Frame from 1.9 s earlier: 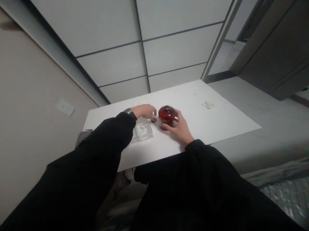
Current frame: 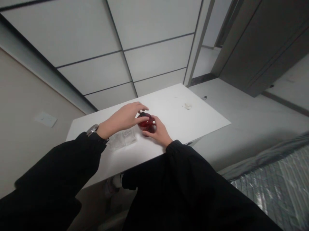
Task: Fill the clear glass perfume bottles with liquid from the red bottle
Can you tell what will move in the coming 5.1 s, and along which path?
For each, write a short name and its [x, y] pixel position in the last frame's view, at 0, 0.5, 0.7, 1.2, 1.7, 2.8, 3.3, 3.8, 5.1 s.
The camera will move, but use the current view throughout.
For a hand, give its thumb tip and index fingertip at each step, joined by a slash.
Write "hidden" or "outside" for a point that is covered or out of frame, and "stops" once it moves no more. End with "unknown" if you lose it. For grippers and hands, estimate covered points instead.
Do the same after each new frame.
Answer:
white spray pump with tube: hidden hidden hidden hidden [124, 116] [98, 125] [110, 139] stops
white spray pump with tube: [122, 116] [122, 116] [122, 116] [122, 116] [122, 116] [122, 116] [122, 116] [123, 114] [104, 130]
white tissue: [125, 119] [125, 119] [125, 119] [125, 119] [125, 119] [125, 119] [125, 119] [125, 119] [140, 149]
left hand: [147, 119]/[150, 112] [146, 117]/[151, 115] [148, 116]/[144, 115] [146, 118]/[144, 117] [121, 114]/[125, 113] [99, 124]/[97, 117] [115, 140]/[113, 134] [120, 112]/[125, 109] [107, 130]/[108, 128]
right hand: [143, 132]/[148, 116] [143, 132]/[148, 116] [143, 132]/[148, 117] [143, 133]/[148, 118] [144, 133]/[149, 117] [145, 132]/[150, 116] [144, 132]/[149, 116] [146, 108]/[147, 105] [141, 161]/[138, 147]

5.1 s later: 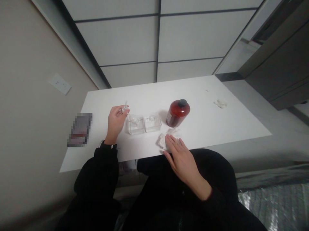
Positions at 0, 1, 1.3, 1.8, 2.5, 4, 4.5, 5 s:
white spray pump with tube: [125, 108] [151, 108] [156, 115] [149, 110] [148, 112] [149, 107] [150, 109] [142, 106]
white tissue: [167, 139] [163, 136] [165, 136] [158, 130] [163, 143] [149, 121] [149, 116] [159, 121]
clear square glass perfume bottle: [153, 123] [153, 121] [153, 123] [149, 119] [148, 122] [146, 121] [145, 123] [148, 124]
left hand: [128, 110]/[128, 108] [153, 130]/[150, 111] [148, 131]/[150, 115] [146, 126]/[147, 112] [143, 128]/[144, 113] [146, 126]/[145, 109] [145, 129]/[145, 109] [148, 115]/[141, 106]
right hand: [165, 151]/[163, 136] [167, 145]/[162, 143] [170, 144]/[165, 143] [157, 146]/[157, 132] [160, 160]/[161, 145] [144, 121]/[144, 115] [146, 114]/[149, 110] [161, 126]/[163, 121]

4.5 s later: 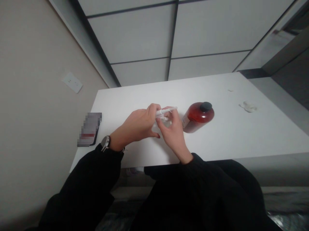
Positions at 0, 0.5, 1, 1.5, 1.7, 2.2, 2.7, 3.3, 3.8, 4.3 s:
white spray pump with tube: [164, 111] [157, 108] [154, 141] [156, 147] [152, 150] [157, 158] [154, 134] [155, 141] [157, 139] [170, 151]
white tissue: [164, 120] [178, 128] [175, 139] [172, 141] [170, 142] [168, 148] [169, 130] [173, 134] [174, 135] [175, 136]
clear square glass perfume bottle: [157, 126] [161, 128] [161, 128] [161, 127] [161, 127] [163, 127] [162, 128] [163, 130] [164, 132] [165, 132]
left hand: [157, 133]/[158, 110] [163, 118]/[155, 108] [147, 143]/[152, 120] [146, 147]/[154, 126] [146, 149]/[152, 133] [159, 152]/[166, 143] [149, 129]/[153, 124] [153, 133]/[157, 127] [154, 131]/[156, 127] [163, 141]/[167, 136]
right hand: [159, 117]/[163, 112] [178, 132]/[182, 127] [176, 139]/[172, 121] [175, 138]/[167, 122] [175, 139]/[167, 123] [169, 145]/[171, 138] [163, 134]/[168, 117] [165, 139]/[167, 122] [164, 141]/[166, 123] [168, 141]/[166, 124]

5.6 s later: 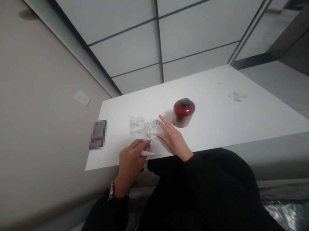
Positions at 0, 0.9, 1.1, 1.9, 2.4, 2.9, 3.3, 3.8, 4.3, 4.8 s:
white spray pump with tube: [148, 153] [141, 140] [131, 126] [142, 121] [148, 118] stops
white tissue: hidden [165, 137] [165, 135] [163, 129] stops
left hand: [147, 145]/[150, 141] [149, 142]/[142, 138] [136, 128]/[133, 125] [152, 122]/[157, 116] [148, 121]/[154, 103] [150, 125]/[156, 101] [154, 125]/[156, 103] [151, 123]/[159, 107] [152, 127]/[157, 105] [155, 123]/[153, 105]
right hand: [157, 135]/[155, 120] [167, 139]/[160, 140] [167, 139]/[161, 140] [153, 130]/[162, 115] [152, 130]/[156, 115] stops

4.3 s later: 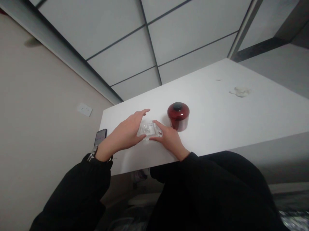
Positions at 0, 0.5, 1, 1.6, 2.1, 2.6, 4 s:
left hand: [147, 134]/[151, 111] [150, 130]/[147, 112] [150, 133]/[150, 111] [131, 131]/[132, 128] [133, 134]/[133, 127] [129, 133]/[132, 127] [140, 135]/[136, 127]

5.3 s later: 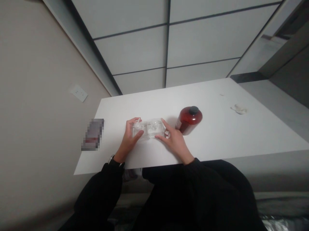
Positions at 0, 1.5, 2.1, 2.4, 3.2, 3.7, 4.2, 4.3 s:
white spray pump with tube: [138, 125] [136, 124] [137, 124] [136, 124] [134, 130] stops
white tissue: [167, 133] hidden [162, 160] [164, 153] [169, 164] [164, 160] [167, 161] [166, 162]
clear square glass perfume bottle: [141, 131] [141, 131] [141, 130] [140, 130] [137, 137] stops
left hand: [141, 130]/[138, 122] [139, 126]/[138, 121] [139, 125]/[138, 121] [145, 130]/[138, 121] [164, 163]/[163, 162] [150, 159]/[149, 156] [152, 165]/[151, 154] [160, 167]/[158, 156]
right hand: [156, 135]/[161, 119] [155, 157]/[155, 143] [150, 160]/[150, 156] [159, 156]/[157, 147] [168, 174]/[171, 150] [177, 158]/[177, 147] [164, 160]/[164, 146] [161, 161]/[160, 146]

